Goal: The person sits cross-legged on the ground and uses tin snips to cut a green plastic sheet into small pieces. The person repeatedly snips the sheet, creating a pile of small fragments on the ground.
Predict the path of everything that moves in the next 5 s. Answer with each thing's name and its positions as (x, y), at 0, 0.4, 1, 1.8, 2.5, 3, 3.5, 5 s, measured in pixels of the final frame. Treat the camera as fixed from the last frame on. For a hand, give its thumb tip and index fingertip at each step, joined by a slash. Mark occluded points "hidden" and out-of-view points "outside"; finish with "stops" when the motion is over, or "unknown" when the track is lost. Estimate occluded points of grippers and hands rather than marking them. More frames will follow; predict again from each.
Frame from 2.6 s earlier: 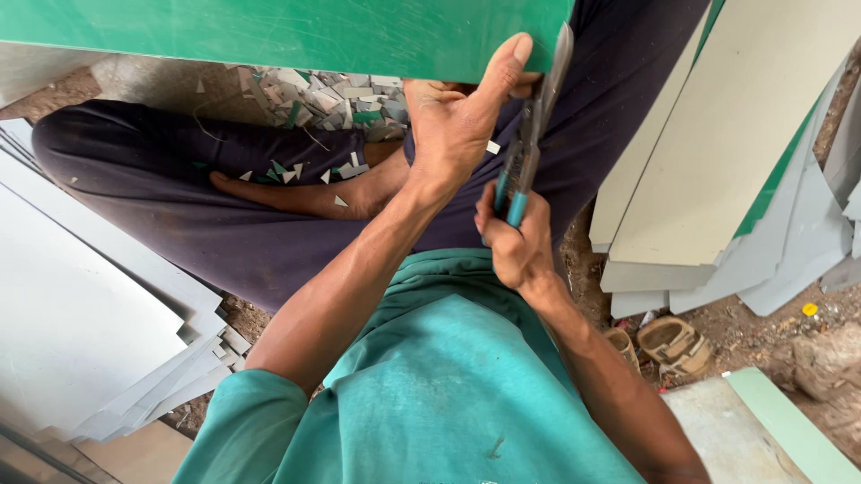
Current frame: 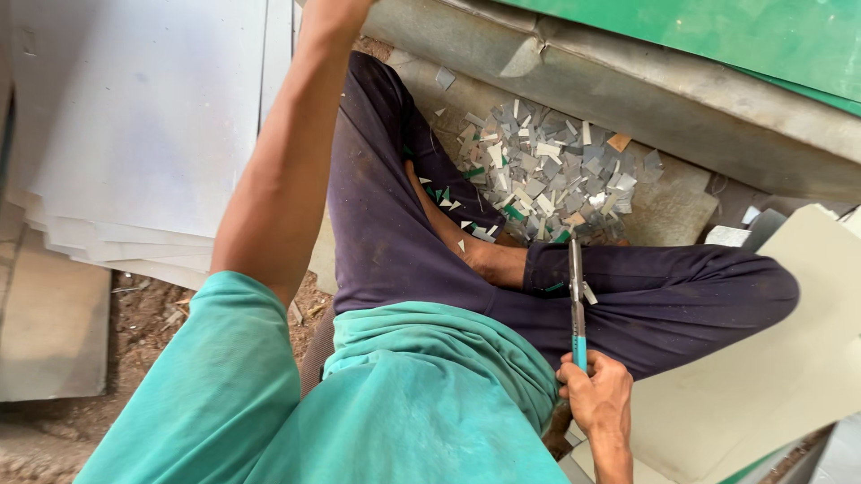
tin snips with teal handles: (577, 307) (539, 274) (488, 212) (513, 184) (544, 246) (510, 205) (520, 210) (522, 220)
green sheet with beige back: (727, 34) (749, 15) (600, 63) (601, 72) (599, 122) (615, 135) hidden (559, 144)
right hand: (564, 364)/(564, 359) (527, 333)/(524, 325) (505, 283)/(490, 268) (559, 220)/(559, 223) (548, 311)/(535, 298) (512, 271)/(501, 258) (531, 271)/(529, 270) (527, 296)/(504, 258)

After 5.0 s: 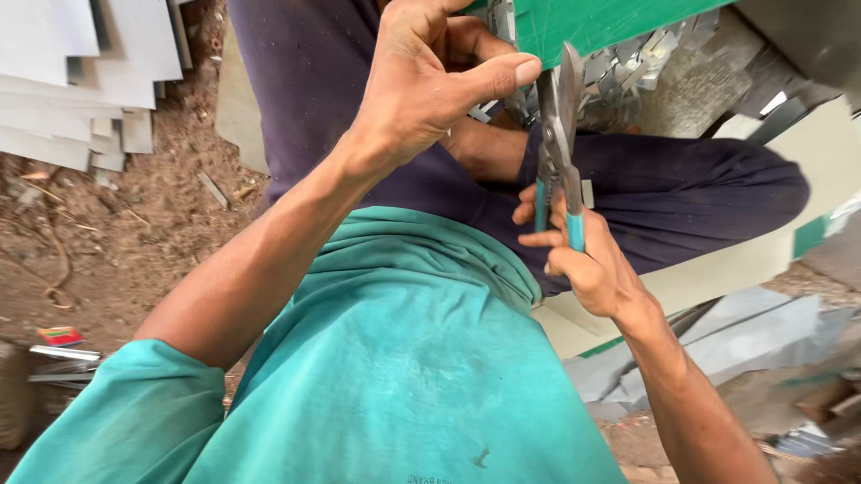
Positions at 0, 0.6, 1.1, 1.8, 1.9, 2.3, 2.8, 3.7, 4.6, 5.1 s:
tin snips with teal handles: (562, 159) (547, 148) (554, 214) (610, 186) (613, 176) (621, 180) (589, 237) (558, 160) (557, 171) (583, 175)
green sheet with beige back: (605, 20) (616, 22) (558, 11) outside outside outside (602, 27) (677, 8) (562, 32) (524, 23)
left hand: (522, 76)/(520, 19) (519, 76)/(529, 1) (496, 42)/(499, 14) (724, 111)/(712, 101) (718, 110)/(714, 96) (707, 116)/(700, 103) (659, 143)/(645, 127) outside outside/(503, 33) (627, 88)/(636, 80)
right hand: (558, 264)/(527, 201) (555, 239)/(549, 228) (536, 277)/(525, 272) (547, 253)/(548, 197) (546, 247)/(552, 191) (554, 237)/(551, 214) (562, 284)/(551, 276) (537, 252)/(515, 212) (543, 245)/(532, 213) (530, 254)/(526, 193)

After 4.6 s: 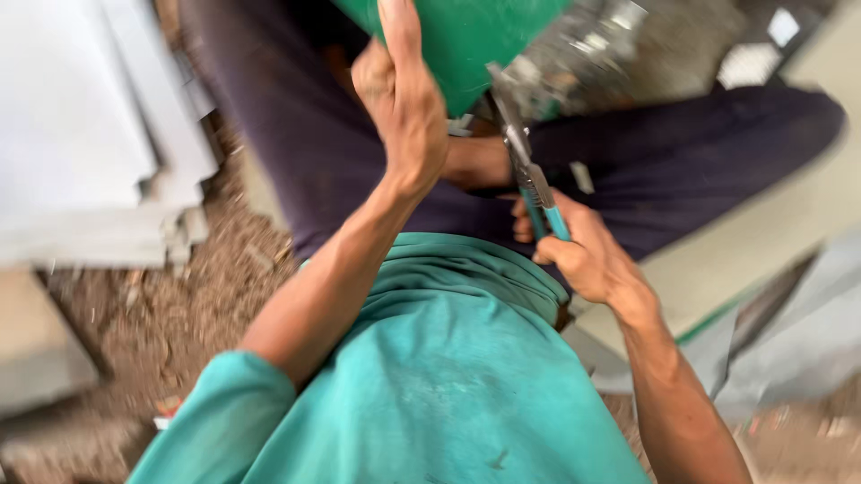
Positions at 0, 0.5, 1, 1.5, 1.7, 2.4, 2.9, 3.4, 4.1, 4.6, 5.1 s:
tin snips with teal handles: (525, 161) (555, 158) (557, 156) (601, 194) (589, 176) (574, 168) (477, 123) (459, 108) (522, 198) (483, 148) (500, 237)
green sheet with beige back: (464, 38) (395, 48) (391, 50) (464, 41) (458, 37) (456, 50) outside outside (507, 33) (621, 26) (619, 17)
left hand: outside/(414, 58) (546, 65)/(560, 53) (537, 53)/(541, 53) (489, 65)/(494, 67) (570, 63)/(571, 62) (585, 72)/(588, 76) (347, 50)/(341, 46) (341, 67)/(315, 15) (408, 49)/(399, 28) (418, 62)/(387, 35) (519, 55)/outside
right hand: (528, 238)/(515, 209) (516, 251)/(505, 190) (527, 213)/(527, 210) (556, 268)/(546, 259) (536, 255)/(527, 214) (520, 245)/(507, 223) (506, 223)/(467, 182) (504, 194)/(496, 186) (540, 285)/(522, 251) (495, 240)/(476, 210) (509, 297)/(506, 293)

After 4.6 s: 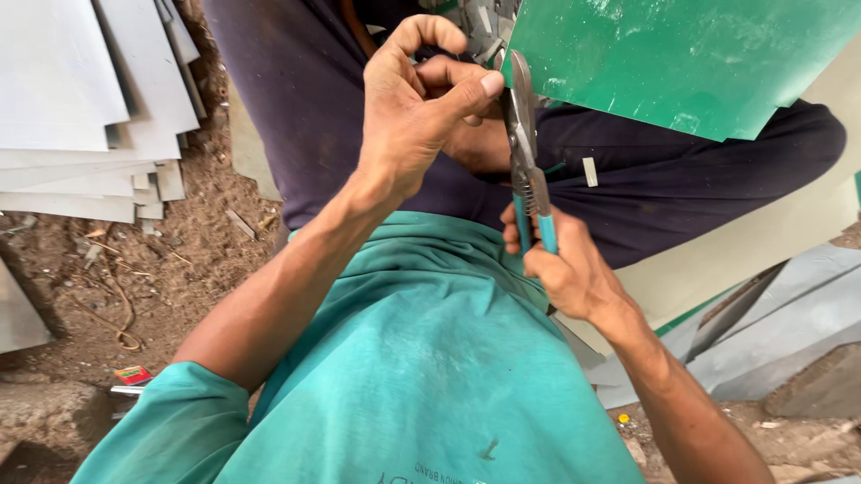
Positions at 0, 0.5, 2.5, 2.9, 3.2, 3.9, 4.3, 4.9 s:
tin snips with teal handles: (527, 161) (523, 247) (577, 216) (582, 220) (562, 222) (496, 149) (503, 157) (553, 191)
green sheet with beige back: (679, 56) (677, 47) (708, 289) stops
green sheet with beige back: hidden hidden outside outside outside outside (638, 3) (441, 63)
left hand: (490, 74)/(460, 42) (613, 87)/outside unknown
right hand: (532, 256)/(511, 222) (528, 307)/(524, 302) (556, 274)/(539, 265) (558, 275)/(542, 268) (536, 283)/(527, 274) (488, 244)/(477, 215) (504, 237)/(500, 228) (502, 278)/(499, 209)

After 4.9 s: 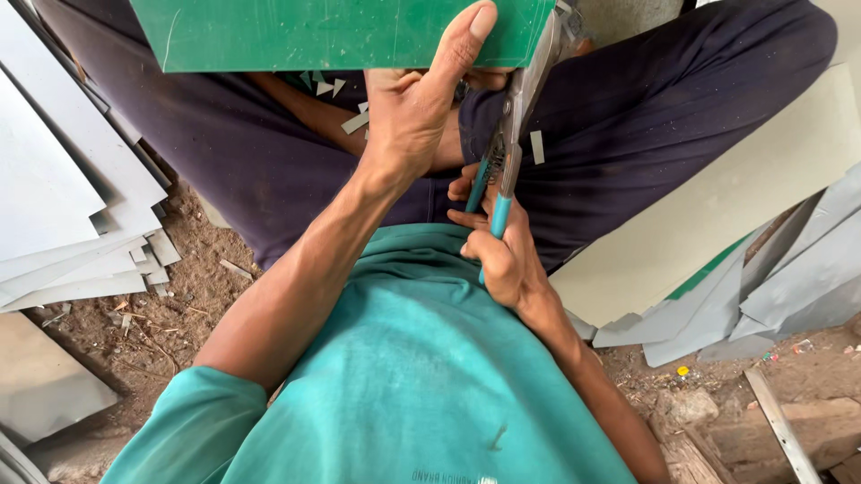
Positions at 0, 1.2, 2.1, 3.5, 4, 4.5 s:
tin snips with teal handles: (511, 141) (574, 156) (490, 147) (548, 181) (525, 175) (472, 133)
green sheet with beige back: (343, 32) (318, 23) (454, 12) outside outside outside
left hand: (479, 37)/(488, 12) (404, 6)/(427, 7) outside (418, 89)/(410, 59) unknown
right hand: (475, 245)/(463, 174) (537, 240)/(521, 213) (497, 247)/(473, 218) (572, 261)/(554, 236) (538, 263)/(514, 238) (488, 223)/(478, 207)

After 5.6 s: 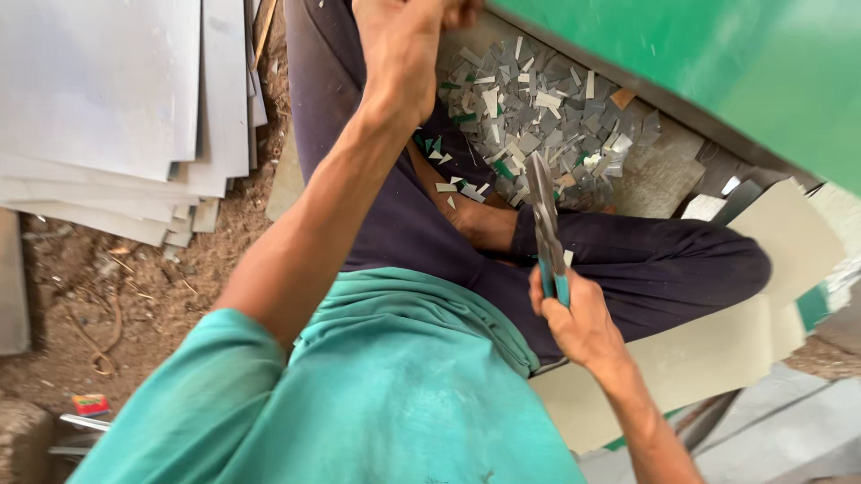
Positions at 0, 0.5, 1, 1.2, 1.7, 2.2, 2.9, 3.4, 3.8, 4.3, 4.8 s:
tin snips with teal handles: (546, 231) (523, 161) (551, 212) (578, 254) (545, 213) (532, 201) (526, 192) (538, 212) (577, 246) (567, 250) (545, 189)
green sheet with beige back: hidden (611, 44) (637, 50) (616, 56) (620, 107) (607, 104) (614, 123) (629, 128) (520, 78) (651, 169) (568, 95)
right hand: (550, 302)/(537, 286) (547, 235)/(526, 210) (568, 283)/(564, 280) (558, 316)/(551, 310) (544, 286)/(526, 259) (538, 277)/(522, 247) (530, 267)/(521, 250) (552, 273)/(542, 264) (530, 306)/(522, 275) (517, 309)/(507, 279) (538, 278)/(521, 222)

